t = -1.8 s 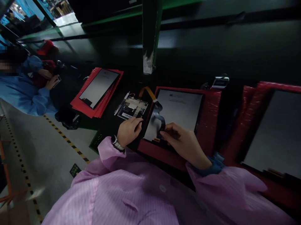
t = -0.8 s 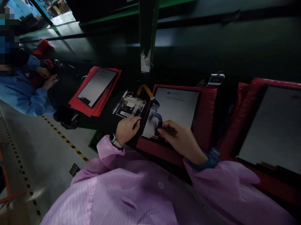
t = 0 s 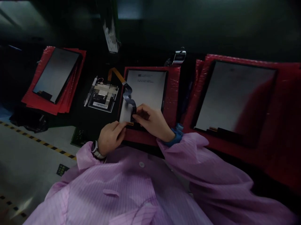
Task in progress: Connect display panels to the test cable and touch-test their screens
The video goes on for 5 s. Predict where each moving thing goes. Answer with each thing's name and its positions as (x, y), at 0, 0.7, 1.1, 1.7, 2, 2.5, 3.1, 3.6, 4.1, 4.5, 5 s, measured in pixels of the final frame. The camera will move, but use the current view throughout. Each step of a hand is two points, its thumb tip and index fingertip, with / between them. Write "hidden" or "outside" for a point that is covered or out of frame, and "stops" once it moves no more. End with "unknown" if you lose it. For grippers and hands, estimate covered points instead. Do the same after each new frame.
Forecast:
left hand: (124, 127)/(127, 123) (129, 131)/(133, 123) (130, 130)/(131, 124) (126, 129)/(128, 126) (126, 129)/(128, 127) (125, 129)/(128, 127) (128, 133)/(132, 127) (130, 132)/(134, 123) (130, 132)/(134, 124) (128, 129)/(131, 123) (120, 123)/(122, 121)
right hand: (133, 116)/(136, 116) (135, 115)/(140, 115) (136, 115)/(140, 116) (134, 117)/(138, 118) (135, 117)/(138, 118) (134, 117)/(138, 118) (135, 118)/(139, 119) (135, 118)/(139, 118) (154, 112)/(152, 104) (158, 134)/(164, 121) (148, 137)/(157, 130)

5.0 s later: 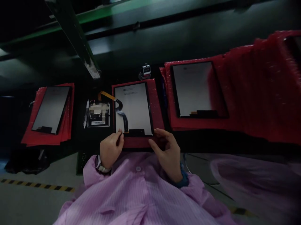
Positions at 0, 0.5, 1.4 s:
left hand: (121, 134)/(122, 133) (111, 123)/(106, 116) (113, 128)/(112, 125)
right hand: (150, 139)/(155, 130) (151, 137)/(153, 128) (150, 139)/(151, 126)

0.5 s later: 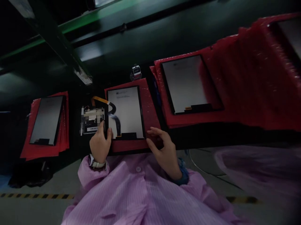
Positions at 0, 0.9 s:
left hand: (108, 128)/(103, 121) (110, 133)/(109, 130)

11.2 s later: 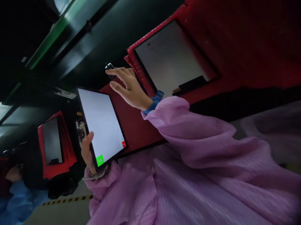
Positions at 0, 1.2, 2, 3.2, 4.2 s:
display panel with silver back: (102, 126) (121, 133) (134, 129) (126, 112) (125, 111)
orange and black ribbon test cable: hidden (93, 143) (110, 133) (110, 133) (98, 121)
left hand: (89, 133)/(97, 128) (92, 153)/(95, 142) (100, 143)/(101, 133) (110, 148)/(113, 140) (92, 122)/(96, 120)
right hand: (109, 85)/(102, 75) (110, 135)/(85, 123) (109, 133)/(86, 118) (131, 108)/(124, 95) (96, 127)/(98, 126)

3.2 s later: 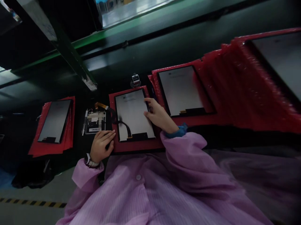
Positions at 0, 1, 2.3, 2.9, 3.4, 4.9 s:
orange and black ribbon test cable: (113, 114) (108, 112) (117, 110) (121, 111) (121, 112) (116, 118)
left hand: (112, 140)/(117, 134) (105, 112)/(108, 112) (106, 110)/(111, 108) (119, 118)/(122, 109) (126, 126)/(131, 125) (129, 141)/(128, 131)
right hand: (144, 111)/(141, 100) (108, 116)/(109, 117) (131, 138)/(131, 138) (131, 136)/(130, 135) (132, 136)/(130, 133) (156, 123)/(155, 126)

